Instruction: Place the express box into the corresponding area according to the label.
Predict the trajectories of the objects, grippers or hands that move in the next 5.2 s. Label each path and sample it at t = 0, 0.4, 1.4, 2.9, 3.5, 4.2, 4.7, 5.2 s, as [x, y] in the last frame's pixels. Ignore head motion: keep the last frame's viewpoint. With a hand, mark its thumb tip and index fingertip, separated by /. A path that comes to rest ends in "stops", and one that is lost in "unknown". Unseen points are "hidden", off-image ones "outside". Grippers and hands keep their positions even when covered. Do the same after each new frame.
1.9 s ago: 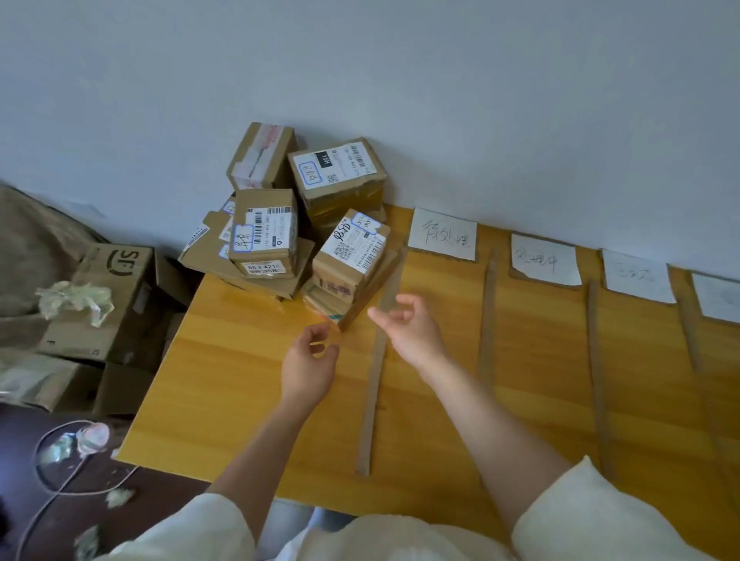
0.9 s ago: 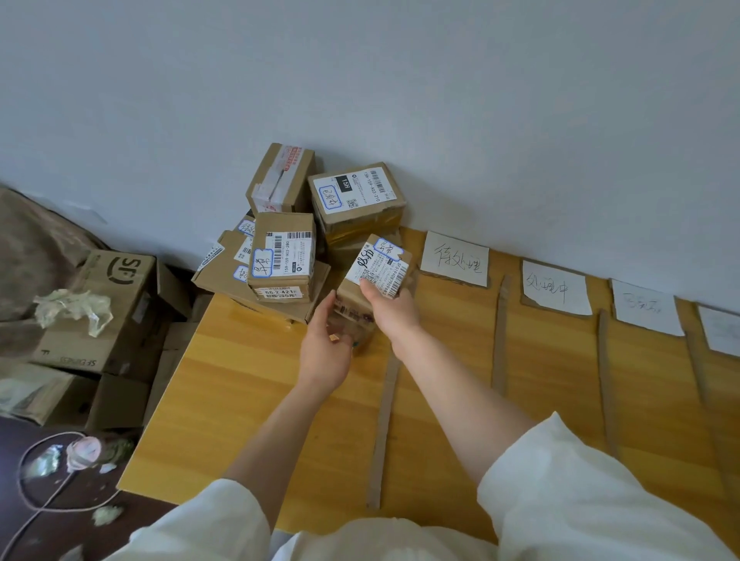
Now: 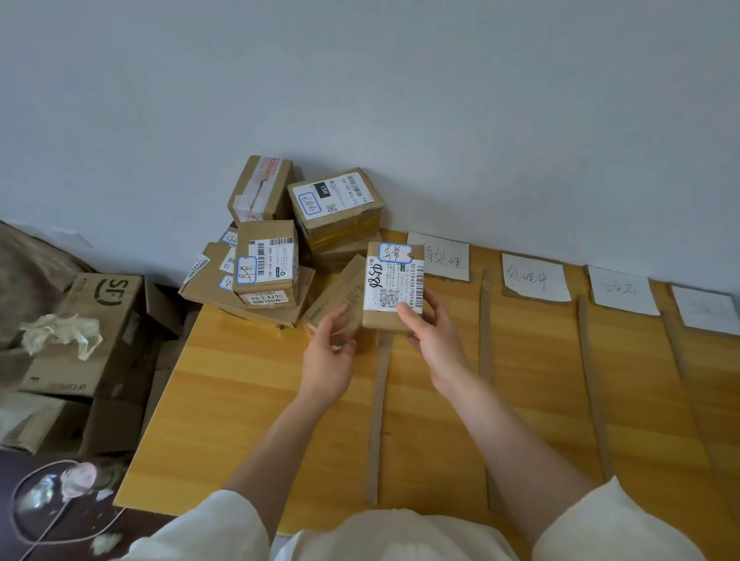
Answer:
small cardboard box with handwritten black number: [393, 286] [431, 314] [656, 375] [720, 358] stops
left hand: [350, 342]/[347, 306] [384, 360]/[388, 345] [585, 414]/[569, 381] [592, 407]/[576, 381] [595, 414]/[575, 393] [504, 407]/[499, 398] [385, 350]/[383, 329] [356, 269]/[340, 240]
right hand: [393, 306]/[414, 288] [448, 325]/[454, 316] [724, 383]/[706, 386] outside [713, 379]/[702, 381] [558, 383]/[560, 392] [445, 336]/[437, 340] [386, 230]/[393, 231]

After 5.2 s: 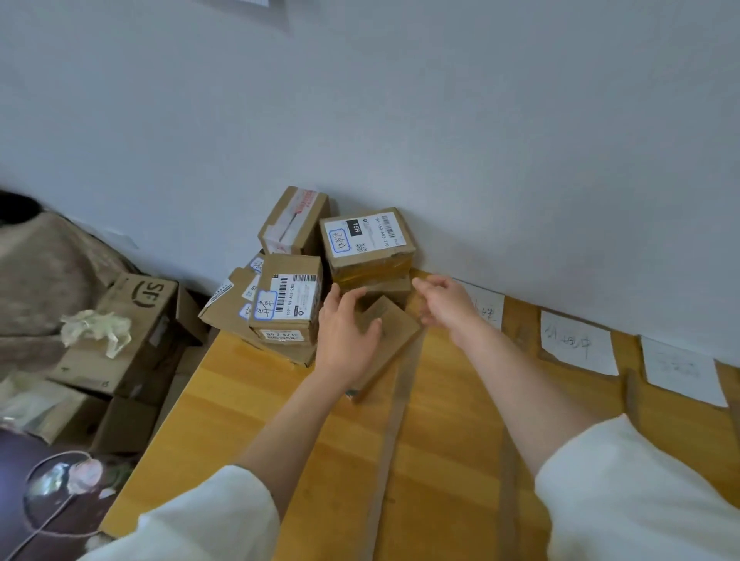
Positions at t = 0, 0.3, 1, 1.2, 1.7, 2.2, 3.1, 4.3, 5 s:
taped cardboard box with black 15H label: [368, 245] [367, 245] [396, 265] [396, 266] [407, 264] [446, 301] [567, 393] outside [725, 439]
left hand: [377, 318]/[365, 285] [380, 296]/[365, 272] [387, 311]/[377, 293] [378, 318]/[367, 299] [383, 341]/[369, 312] [402, 379]/[383, 346] [493, 455]/[478, 415] [603, 505]/[592, 463] [604, 511]/[586, 467]
right hand: [416, 278]/[423, 278] [406, 249]/[419, 252] [413, 252]/[430, 256] [397, 253]/[414, 281] [419, 258]/[413, 278] [481, 306]/[456, 316] [631, 418]/[588, 414] outside outside/[722, 463]

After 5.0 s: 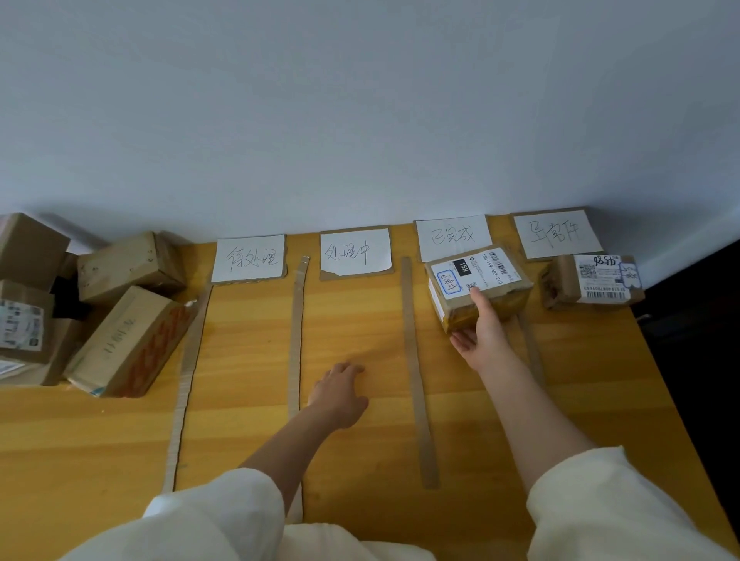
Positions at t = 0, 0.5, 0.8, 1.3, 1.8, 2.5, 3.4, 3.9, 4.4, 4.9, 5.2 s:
long cardboard box with red print: [129, 341] [129, 341] [129, 341] [129, 341] [129, 341] [144, 336] [143, 362] [161, 369] [187, 368] [304, 355] [381, 365]
left hand: [367, 394]/[361, 362] [367, 397]/[360, 365] [364, 388]/[358, 361] [234, 408]/[240, 398] [85, 423]/[83, 408] [101, 446]/[92, 408] [56, 410]/[85, 401] [53, 400]/[85, 387] [74, 397]/[99, 381] [193, 397]/[203, 384] [264, 411]/[272, 396]
right hand: [468, 287]/[467, 309] [465, 295]/[464, 311] [446, 322]/[440, 338] [294, 389]/[301, 405] [133, 377]/[159, 372] [78, 337]/[154, 303] [89, 357]/[92, 361] [59, 385]/[139, 369] [98, 386]/[161, 369] [248, 371]/[259, 372] [342, 380]/[345, 379]

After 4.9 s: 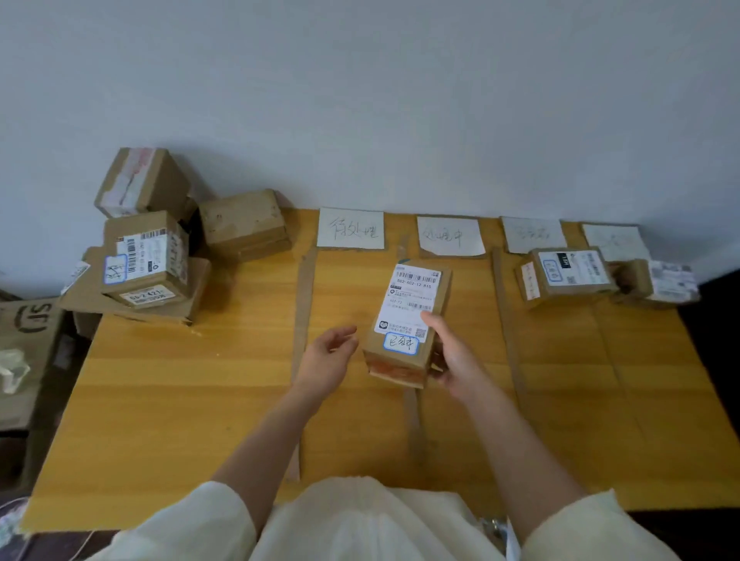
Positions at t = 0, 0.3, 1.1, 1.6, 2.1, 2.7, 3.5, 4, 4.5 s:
long cardboard box with red print: [408, 322] [480, 338] [585, 340] [574, 332] [570, 327] stops
squarish cardboard box with barcode and side label: [146, 259] [146, 259] [146, 259] [146, 259] [146, 259] [146, 259] [146, 259] [160, 259] [158, 270]
left hand: [355, 340]/[357, 330] [419, 357]/[420, 347] [472, 386]/[462, 366] [472, 389]/[458, 370] [464, 373]/[456, 362] [343, 355]/[341, 348] [171, 372]/[162, 364] [126, 318]/[100, 299] [114, 309]/[86, 290]
right hand: [417, 319]/[410, 324] [499, 335]/[489, 337] [604, 337]/[586, 351] [594, 335]/[578, 346] [554, 356]/[545, 360] [401, 336]/[401, 343] [147, 267]/[197, 265] [139, 225]/[174, 202] [149, 234]/[172, 229]

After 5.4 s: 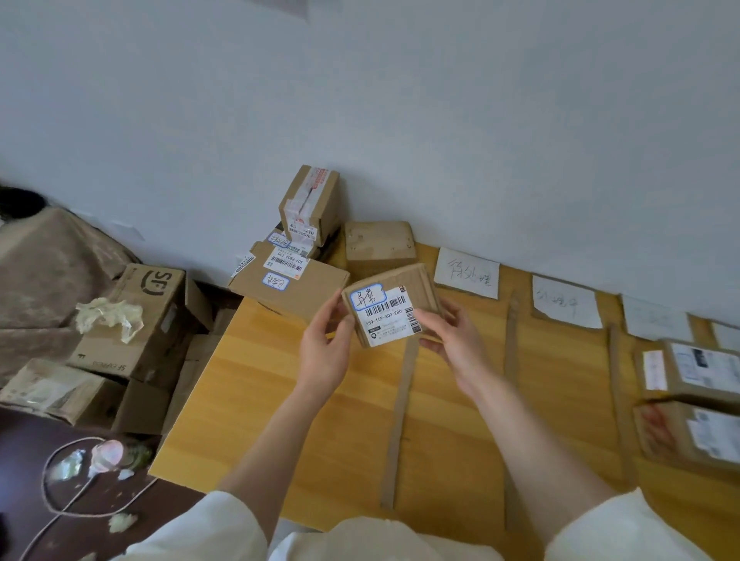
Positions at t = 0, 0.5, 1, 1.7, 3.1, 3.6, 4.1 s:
squarish cardboard box with barcode and side label: [393, 307] [468, 341] [619, 422] outside outside outside outside
left hand: [348, 318]/[342, 291] [430, 354]/[429, 334] [581, 445]/[574, 428] [705, 497]/[687, 463] [681, 485]/[660, 457] [604, 460]/[588, 441] [417, 395]/[411, 381]
right hand: [412, 315]/[428, 300] [509, 362]/[505, 353] [723, 455]/[694, 446] outside outside [654, 457]/[660, 469] [464, 386]/[467, 393]

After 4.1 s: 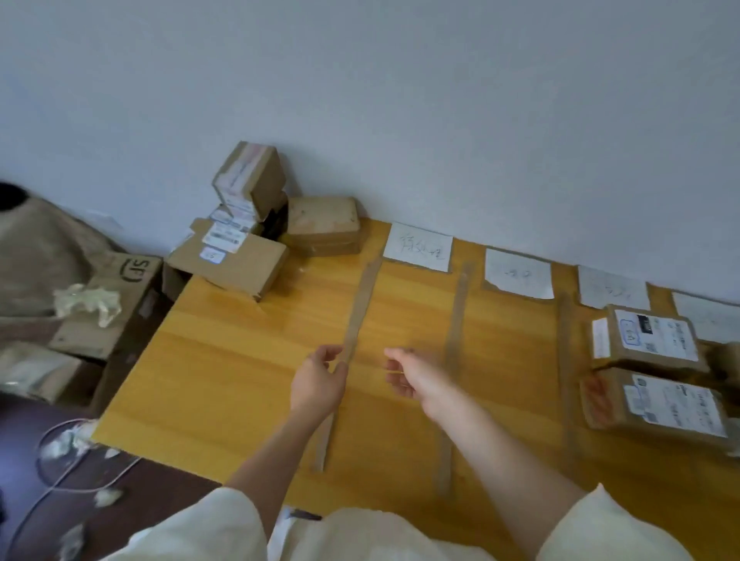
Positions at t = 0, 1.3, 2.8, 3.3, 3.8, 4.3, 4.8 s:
flat cardboard mailer box: [227, 257] [232, 258] [373, 302] [394, 314] [471, 329] [620, 452] [673, 540]
left hand: [342, 360]/[340, 348] [217, 303]/[206, 291] [343, 311]/[341, 319] [345, 316]/[326, 319] [419, 341]/[408, 338] [496, 386]/[485, 385] [539, 443]/[519, 427]
right hand: [386, 351]/[386, 357] [255, 279]/[265, 278] [408, 326]/[418, 322] [434, 334]/[443, 326] [468, 350]/[473, 340] [648, 468]/[654, 460] [702, 538]/[704, 529]

